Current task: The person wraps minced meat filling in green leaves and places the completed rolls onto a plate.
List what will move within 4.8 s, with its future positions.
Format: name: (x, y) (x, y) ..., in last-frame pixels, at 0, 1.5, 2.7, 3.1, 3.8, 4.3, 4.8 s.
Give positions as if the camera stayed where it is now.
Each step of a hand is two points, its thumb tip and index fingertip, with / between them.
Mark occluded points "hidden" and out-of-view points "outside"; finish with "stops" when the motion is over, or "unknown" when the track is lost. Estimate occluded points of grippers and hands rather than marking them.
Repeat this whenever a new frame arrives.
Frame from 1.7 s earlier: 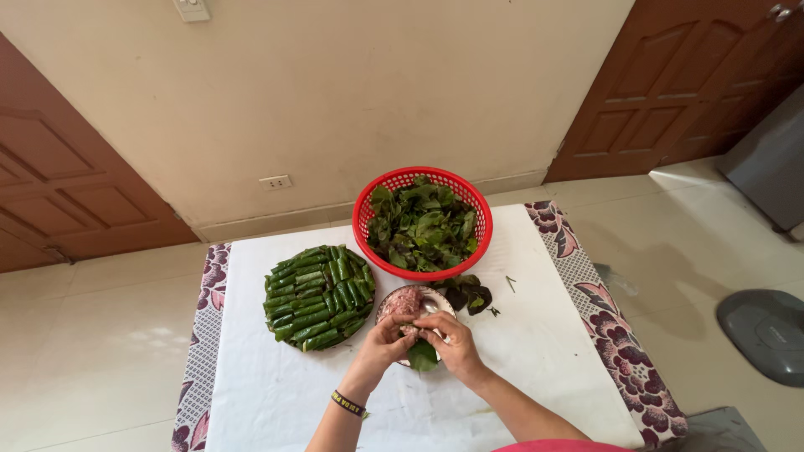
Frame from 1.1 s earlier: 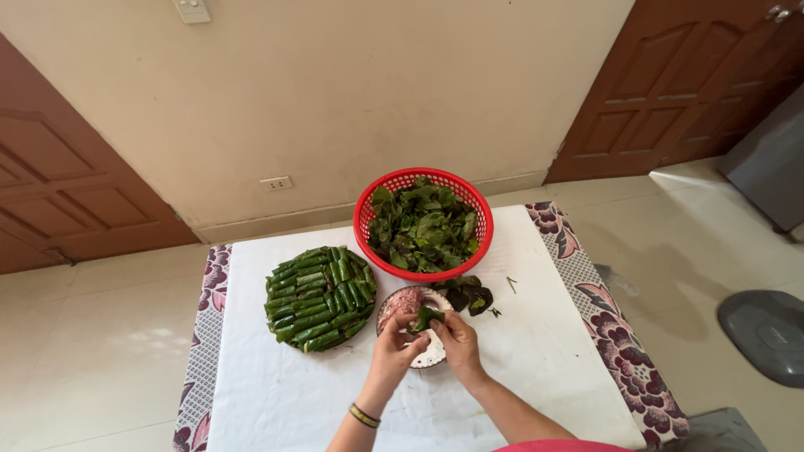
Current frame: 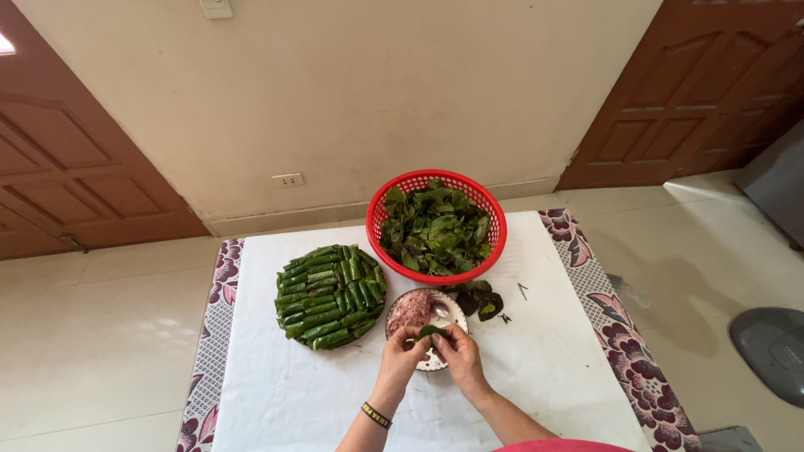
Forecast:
green leaf roll: (432, 331) (364, 267) (377, 278) stops
green wrapping leaf: hidden hidden (439, 218) (445, 243) (444, 291) (439, 340) (473, 320)
green stem with small leaf: hidden hidden hidden hidden (448, 332) (439, 355) (479, 331)
left hand: (427, 340)/(425, 337) (347, 325)/(350, 316) (355, 321)/(360, 313) (390, 299)/(390, 289) (431, 310)/(439, 312) (446, 327)/(450, 331) (474, 309)/(476, 302)
right hand: (435, 335)/(433, 337) (356, 274)/(360, 272) (447, 213)/(445, 207) (457, 232)/(451, 238) (475, 277)/(469, 276) (461, 331)/(454, 322) (509, 302)/(510, 298)

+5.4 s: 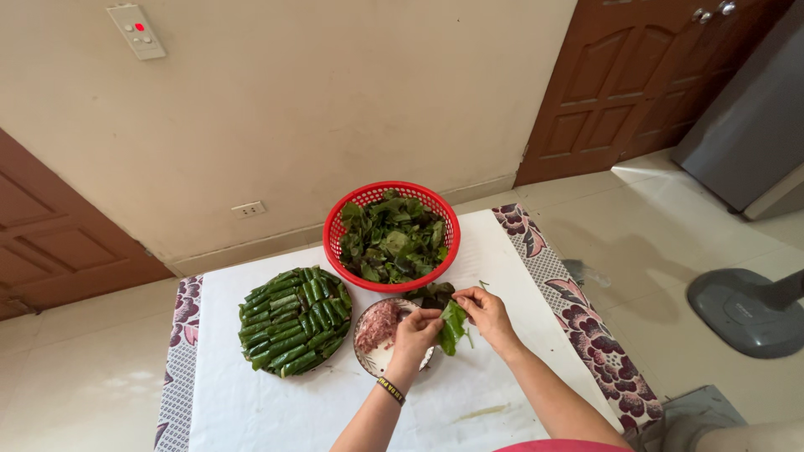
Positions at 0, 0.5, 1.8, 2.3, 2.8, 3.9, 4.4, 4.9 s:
green wrapping leaf: (452, 326) (423, 341) (370, 333) (369, 323) (381, 320) (439, 331) (425, 337) (408, 345)
dark leafy sprig: hidden hidden (361, 266) (387, 258) (428, 260) (454, 301) (449, 297) (439, 297)
left hand: (439, 320)/(441, 315) (404, 318)/(404, 330) (361, 328)/(367, 326) (360, 319)/(359, 296) (371, 312)/(379, 299) (434, 319)/(434, 307) (441, 317)/(436, 299) (436, 309)/(434, 312)
right hand: (460, 300)/(454, 300) (426, 322)/(421, 320) (367, 282)/(374, 270) (398, 255)/(393, 249) (432, 248)/(425, 235) (473, 294)/(470, 284) (473, 291)/(467, 281) (445, 313)/(439, 296)

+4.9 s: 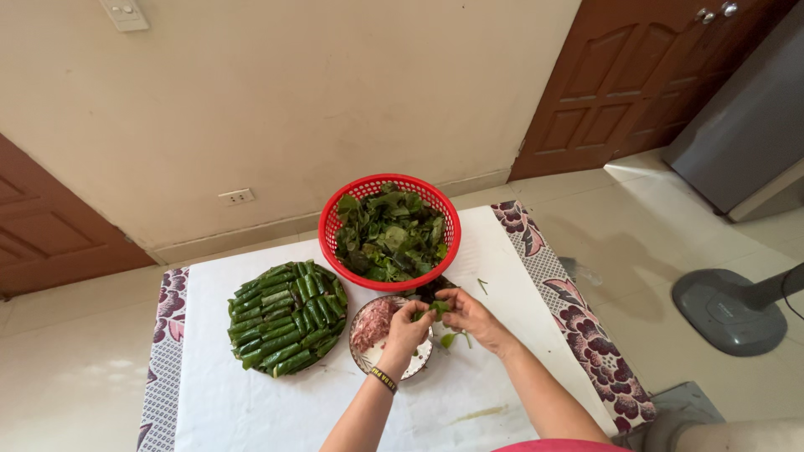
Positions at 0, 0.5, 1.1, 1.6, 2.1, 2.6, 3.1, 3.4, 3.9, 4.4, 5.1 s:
green wrapping leaf: (405, 348) (386, 358) (375, 343) (403, 355) (389, 364) (358, 373) (349, 375) (347, 377) (347, 376) (348, 374) (361, 365)
left hand: (434, 311)/(432, 314) (397, 325)/(395, 330) (370, 343)/(359, 307) (403, 349)/(406, 325) (389, 350)/(396, 338) (354, 371)/(356, 354) (343, 374)/(342, 355) (341, 374)/(339, 355) (342, 374)/(340, 355) (342, 372)/(340, 354) (359, 363)/(355, 343)
right hand: (445, 316)/(438, 298) (442, 335)/(418, 326) (425, 377)/(415, 373) (403, 343)/(408, 326) (391, 343)/(399, 334) (406, 336)/(406, 323) (388, 350)/(390, 346) (397, 338)/(395, 334) (372, 342)/(368, 322) (390, 334)/(392, 330) (378, 353)/(376, 346)

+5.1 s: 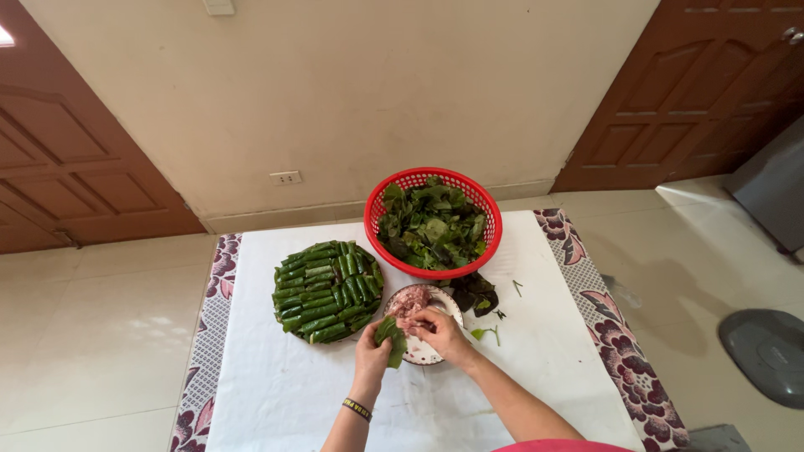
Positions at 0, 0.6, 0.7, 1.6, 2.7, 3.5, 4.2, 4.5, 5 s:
green wrapping leaf: (392, 340) (411, 346) (413, 347) (409, 344) (407, 346) (412, 350) (420, 351) (421, 331) (411, 319)
left hand: (390, 339)/(388, 320) (405, 329)/(408, 317) (405, 327)/(410, 317) (403, 330)/(404, 315) (402, 336)/(403, 319) (408, 333)/(413, 322) (408, 339)/(414, 329) (424, 343)/(418, 329) (404, 326)/(403, 331)
right hand: (411, 330)/(410, 323) (418, 332)/(415, 321) (418, 330)/(414, 320) (422, 328)/(421, 315) (434, 323)/(436, 318) (419, 339)/(417, 324) (425, 358)/(416, 340) (432, 333)/(429, 330) (414, 323)/(411, 326)

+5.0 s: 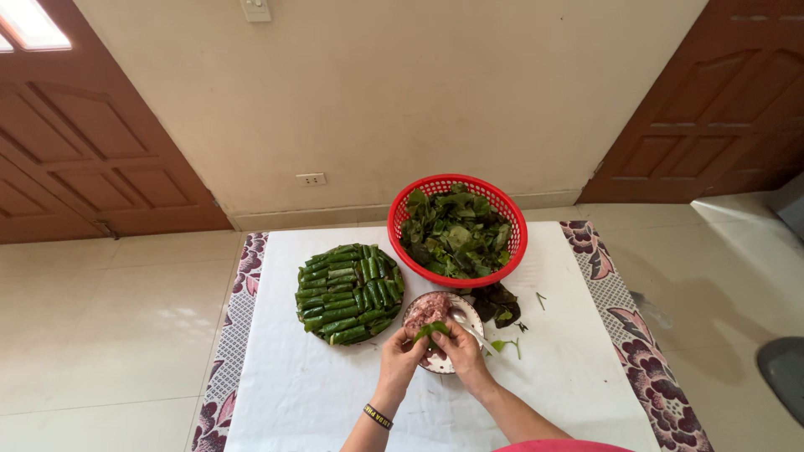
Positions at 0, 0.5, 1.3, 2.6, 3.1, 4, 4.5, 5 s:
green wrapping leaf: (432, 329) (402, 333) (391, 282) (383, 261) (384, 262) stops
broad light green leaf: hidden hidden hidden hidden hidden (471, 225) (458, 287) (476, 307)
left hand: (425, 336)/(424, 341) (406, 335)/(404, 335) (385, 323)/(383, 301) (448, 295)/(454, 277) (421, 286)/(420, 266) (402, 282)/(406, 272) (438, 275)/(453, 278) (462, 306)/(459, 297)
right hand: (436, 333)/(432, 336) (416, 328)/(414, 327) (388, 278)/(397, 260) (381, 266)/(382, 264) (374, 286)/(382, 265) (476, 218)/(477, 210) (465, 280)/(472, 272) (486, 294)/(483, 273)

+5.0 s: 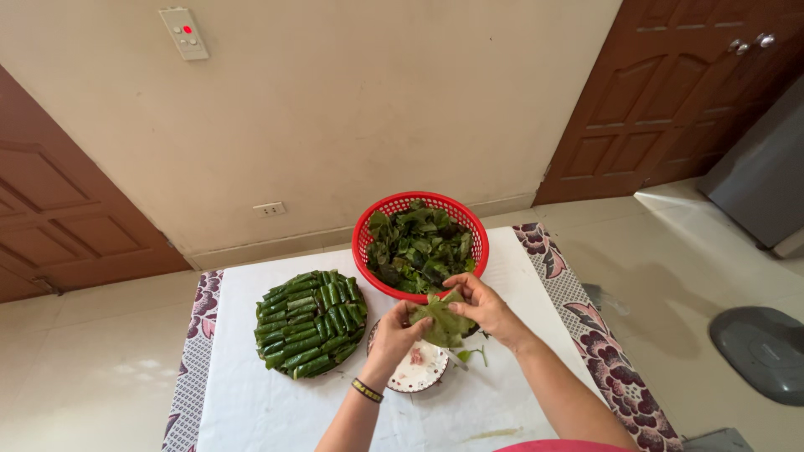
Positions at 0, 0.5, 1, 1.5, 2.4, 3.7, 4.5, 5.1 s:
broad light green leaf: (442, 319) (436, 352) (430, 320) (416, 328) (386, 352) (393, 372) (396, 373) (369, 371)
left hand: (429, 319)/(426, 310) (430, 339)/(436, 337) (422, 322)/(422, 315) (411, 329)/(419, 322) (385, 348)/(387, 340) (395, 360)/(395, 348) (395, 357)/(399, 346) (365, 357)/(369, 347)
right hand: (450, 305)/(445, 284) (436, 330)/(423, 310) (437, 328)/(434, 313) (429, 343)/(424, 311) (439, 337)/(434, 328) (387, 353)/(387, 346) (407, 359)/(400, 347) (408, 343)/(409, 336)

